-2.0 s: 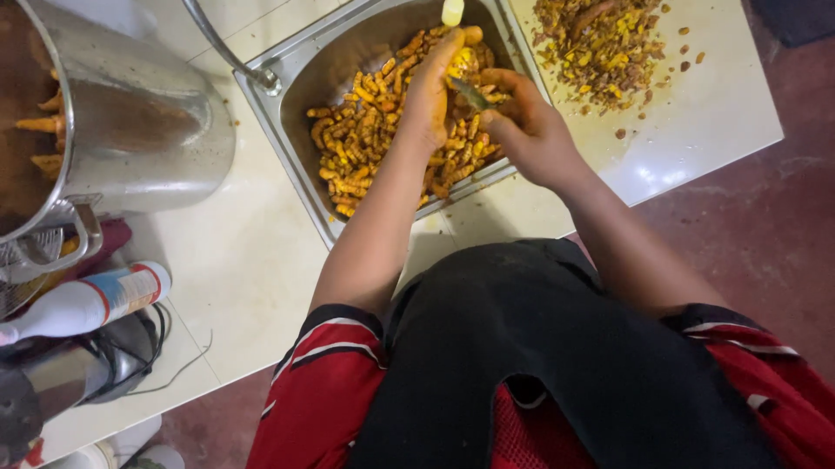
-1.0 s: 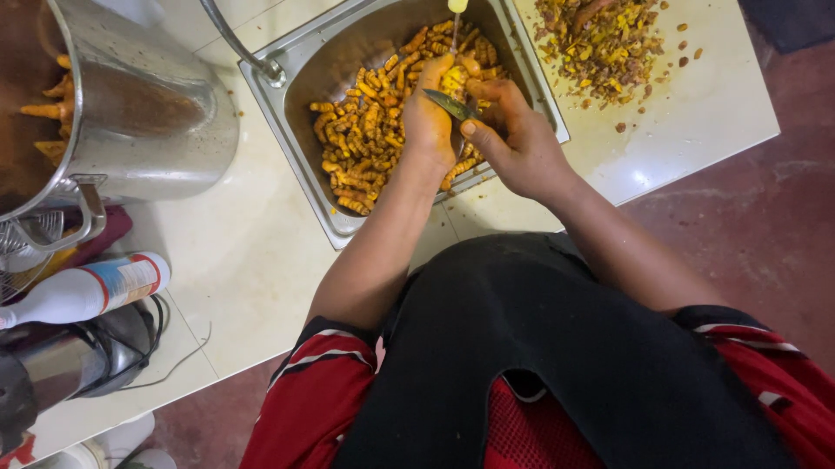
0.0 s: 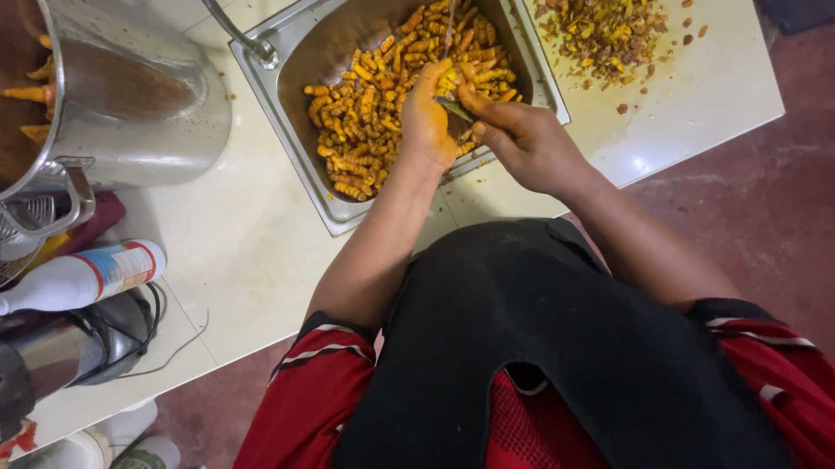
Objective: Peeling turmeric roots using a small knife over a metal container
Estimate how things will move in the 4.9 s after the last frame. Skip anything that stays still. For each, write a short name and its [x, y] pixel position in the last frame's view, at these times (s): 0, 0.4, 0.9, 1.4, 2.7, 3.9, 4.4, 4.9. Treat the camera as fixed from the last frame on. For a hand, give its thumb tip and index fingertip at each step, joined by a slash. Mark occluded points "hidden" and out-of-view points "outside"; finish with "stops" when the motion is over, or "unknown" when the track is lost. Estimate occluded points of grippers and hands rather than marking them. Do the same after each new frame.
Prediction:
small dark-handled knife: [472, 119] [467, 104] [540, 108] [473, 97] [469, 116] [593, 60] [467, 98] [468, 101]
thick knobby turmeric root: [449, 82] [452, 68] [452, 69] [459, 62] [454, 87] [448, 82] [452, 69] [452, 69]
left hand: [443, 61]/[462, 69] [435, 52]/[461, 52] [433, 44]/[461, 45] [448, 36]/[465, 41] [451, 54]/[465, 62] [437, 48]/[466, 55] [430, 46]/[456, 43] [429, 46]/[461, 51]
right hand: [476, 129]/[462, 92] [472, 118]/[468, 86] [537, 80]/[557, 13] [480, 107]/[484, 75] [473, 131]/[463, 85] [571, 59]/[587, 17] [470, 111]/[467, 68] [472, 116]/[468, 79]

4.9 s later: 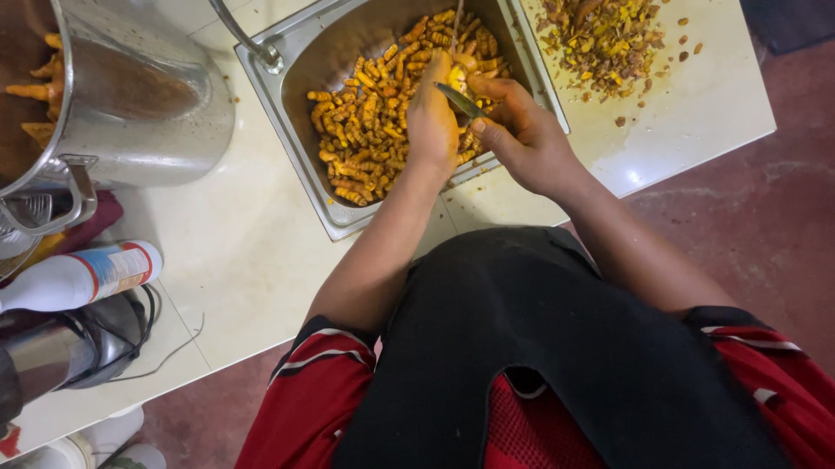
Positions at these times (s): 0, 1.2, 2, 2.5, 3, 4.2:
small dark-handled knife: [474, 111] [477, 108] [494, 91] [487, 104] [474, 112] [476, 109]
thick knobby turmeric root: [458, 79] [457, 83] [472, 94] [463, 87] [458, 87] [464, 80]
left hand: [436, 57]/[467, 62] [449, 54]/[460, 68] [455, 67]/[475, 59] stops
right hand: [478, 125]/[474, 89] [478, 121]/[475, 81] [499, 97]/[496, 81] [493, 113]/[494, 60] [478, 125]/[473, 79] [480, 121]/[484, 70]

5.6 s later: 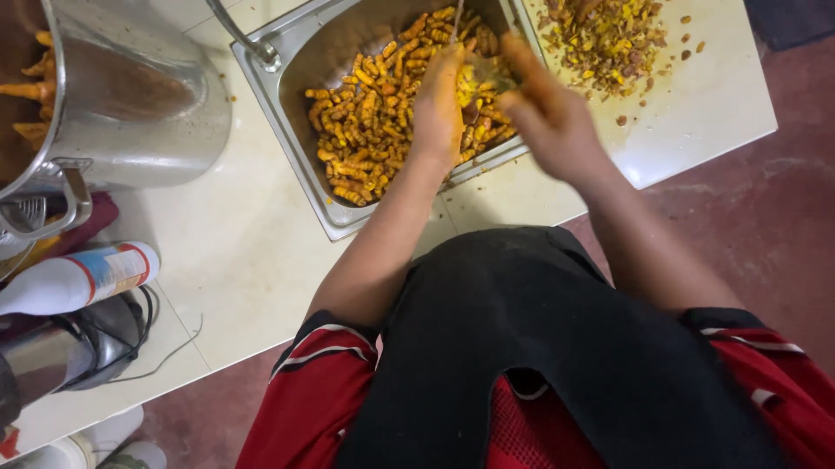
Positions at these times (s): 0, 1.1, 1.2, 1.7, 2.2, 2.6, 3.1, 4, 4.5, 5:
small dark-handled knife: [502, 83] [581, 74] [588, 70] [476, 110] [474, 102] [517, 109] [563, 83] [467, 112] stops
thick knobby turmeric root: [466, 83] [453, 84] [452, 87] [458, 86] [460, 88] [457, 96] [447, 87] [459, 83] stops
left hand: [455, 56]/[471, 66] [449, 60]/[462, 72] [445, 55]/[461, 73] [457, 55]/[465, 71] [453, 73]/[458, 90] [445, 71]/[459, 85] [435, 62]/[459, 87] [442, 49]/[473, 57] [437, 57]/[458, 70] [442, 62]/[460, 73]
right hand: [508, 96]/[518, 32] [575, 72]/[585, 34] [578, 71]/[609, 28] [479, 122]/[473, 77] [481, 112]/[479, 98] [512, 79]/[511, 68] [547, 84]/[562, 41] [469, 125]/[475, 63] [466, 123]/[470, 66] [475, 119]/[468, 74]

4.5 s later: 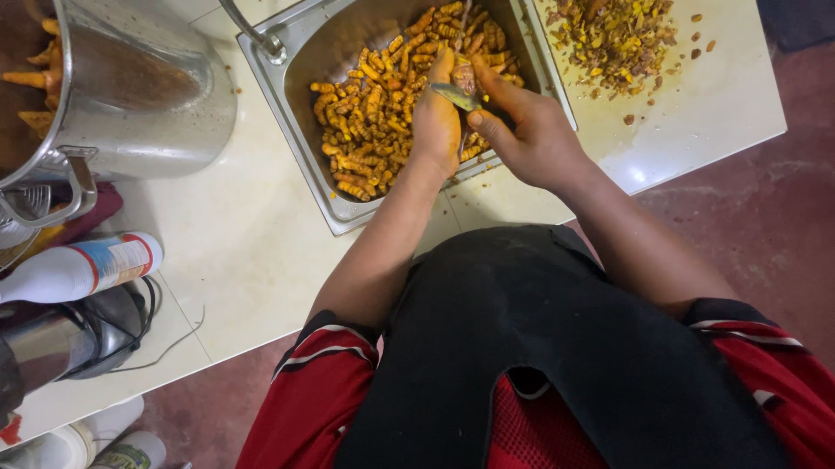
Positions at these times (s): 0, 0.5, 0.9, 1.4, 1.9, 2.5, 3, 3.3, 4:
small dark-handled knife: [472, 104] [478, 103] [479, 98] [509, 129] [585, 83] [473, 99] [477, 104] [525, 74] [490, 97]
thick knobby turmeric root: [462, 76] [462, 81] [458, 85] [482, 81] [466, 80] [464, 71] [464, 81] [480, 89] [467, 65]
left hand: [445, 52]/[466, 65] [450, 57]/[468, 69] [446, 57]/[459, 73] [467, 61]/[479, 75] [453, 51]/[469, 70] [455, 47]/[467, 52] [459, 63]/[470, 77] [471, 66]/[487, 77] [455, 32]/[475, 49]
right hand: [474, 119]/[479, 62] [483, 115]/[477, 70] [484, 113]/[479, 72] [500, 86]/[497, 60] [566, 67]/[611, 11] [475, 112]/[480, 61] [482, 117]/[477, 75] [523, 89]/[515, 56] [497, 107]/[501, 51]

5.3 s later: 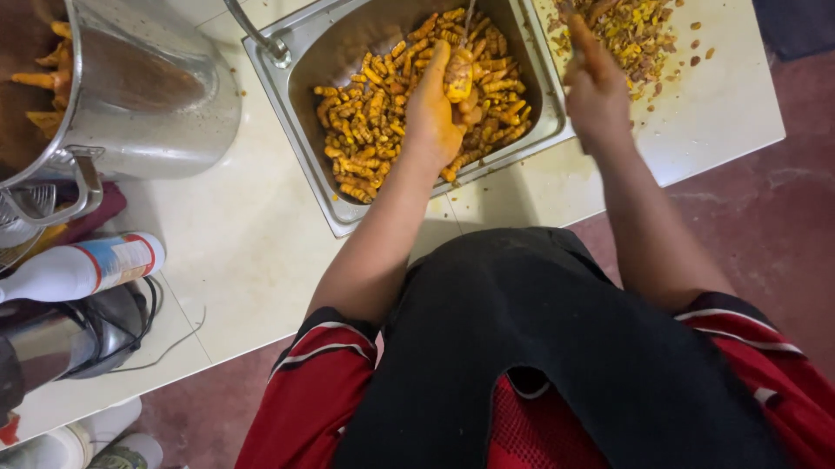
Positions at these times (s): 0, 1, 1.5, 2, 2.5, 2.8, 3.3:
small dark-handled knife: [577, 72] [481, 110] [525, 75] [492, 101] [481, 107] stops
thick knobby turmeric root: [458, 76] [465, 75] [467, 80] [475, 70] [471, 81] [472, 83] [468, 91]
left hand: [445, 44]/[460, 62] [459, 49]/[466, 58] [455, 52]/[476, 53] [470, 40]/[486, 57] [471, 52]/[482, 63] [472, 58]/[485, 71] [471, 66]/[478, 86]
right hand: [568, 72]/[580, 12] [484, 121]/[484, 75] [521, 88]/[531, 29] [500, 113]/[507, 52] [485, 122]/[487, 60] [486, 122]/[488, 63] [486, 125]/[483, 71]

